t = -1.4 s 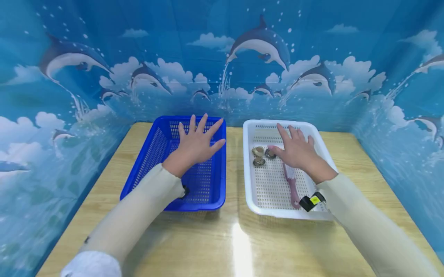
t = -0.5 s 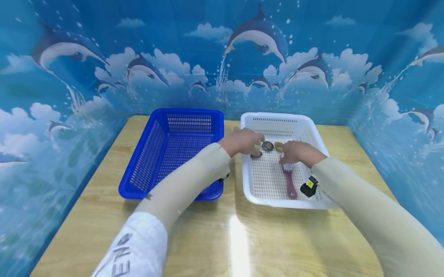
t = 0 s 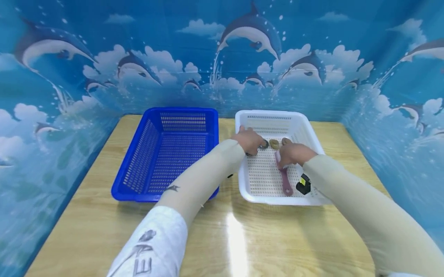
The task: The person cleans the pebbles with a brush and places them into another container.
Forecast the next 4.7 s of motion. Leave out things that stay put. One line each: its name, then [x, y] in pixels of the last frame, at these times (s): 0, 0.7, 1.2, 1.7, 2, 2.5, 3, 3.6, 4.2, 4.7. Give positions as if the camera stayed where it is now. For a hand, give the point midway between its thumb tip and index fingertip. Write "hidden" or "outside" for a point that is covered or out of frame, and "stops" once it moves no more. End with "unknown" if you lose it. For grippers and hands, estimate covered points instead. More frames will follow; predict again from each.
pink scrub brush: [284, 174] [284, 173] [286, 173] [285, 174] [285, 175] [283, 172] [291, 161] [279, 146] [275, 139] [283, 134]
dark mottled pebble: hidden hidden hidden hidden hidden hidden hidden [263, 133] [254, 129] [263, 135]
left hand: [259, 149] [256, 149] [264, 142] [262, 149] [260, 150] [259, 149] [273, 154] [265, 138] [256, 125] [261, 129]
right hand: [283, 167] [284, 170] [286, 170] [284, 173] [285, 173] [284, 172] [282, 165] [282, 148] [277, 136] [282, 132]

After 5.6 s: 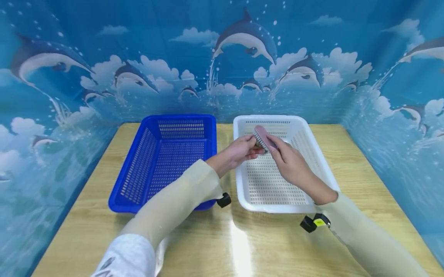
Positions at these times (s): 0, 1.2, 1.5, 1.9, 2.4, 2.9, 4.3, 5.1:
pink scrub brush: [266, 142] [274, 142] [274, 145] [270, 147] [273, 143] [279, 148] stops
dark mottled pebble: [259, 145] [261, 146] [262, 146] [260, 147] [262, 146] [263, 146] [265, 149] [267, 149]
left hand: [258, 138] [260, 139] [260, 139] [260, 140] [263, 142] [264, 142] [268, 144] [268, 143]
right hand: [268, 140] [276, 141] [276, 145] [273, 146] [275, 143] [280, 148] stops

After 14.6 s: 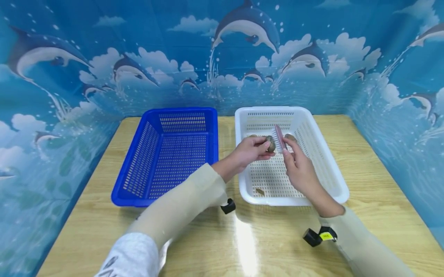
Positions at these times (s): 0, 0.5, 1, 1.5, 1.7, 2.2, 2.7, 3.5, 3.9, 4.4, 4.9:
dark mottled pebble: [270, 144] [268, 146] [268, 143] [272, 147] [272, 147] [271, 144] [262, 142] [261, 141] [263, 141] [265, 142] [259, 135]
left hand: [270, 141] [270, 142] [268, 140] [271, 143] [271, 143] [265, 141] [260, 138] [265, 140] [259, 136] [262, 139] [253, 132]
right hand: [282, 143] [280, 146] [282, 144] [283, 143] [285, 142] [290, 139] [292, 141] [290, 144] stops

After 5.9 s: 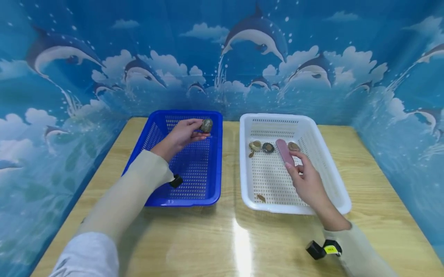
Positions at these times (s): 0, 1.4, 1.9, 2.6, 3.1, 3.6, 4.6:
pink scrub brush: [286, 155] [286, 156] [285, 156] [285, 156] [287, 154] [287, 149] [295, 157]
dark mottled pebble: [207, 125] [175, 138] stops
left hand: [202, 121] [172, 137] [171, 136] [173, 125] [223, 113] [251, 131] [260, 143]
right hand: [287, 156] [288, 158] [287, 159] [287, 159] [288, 157] [289, 152] [296, 159]

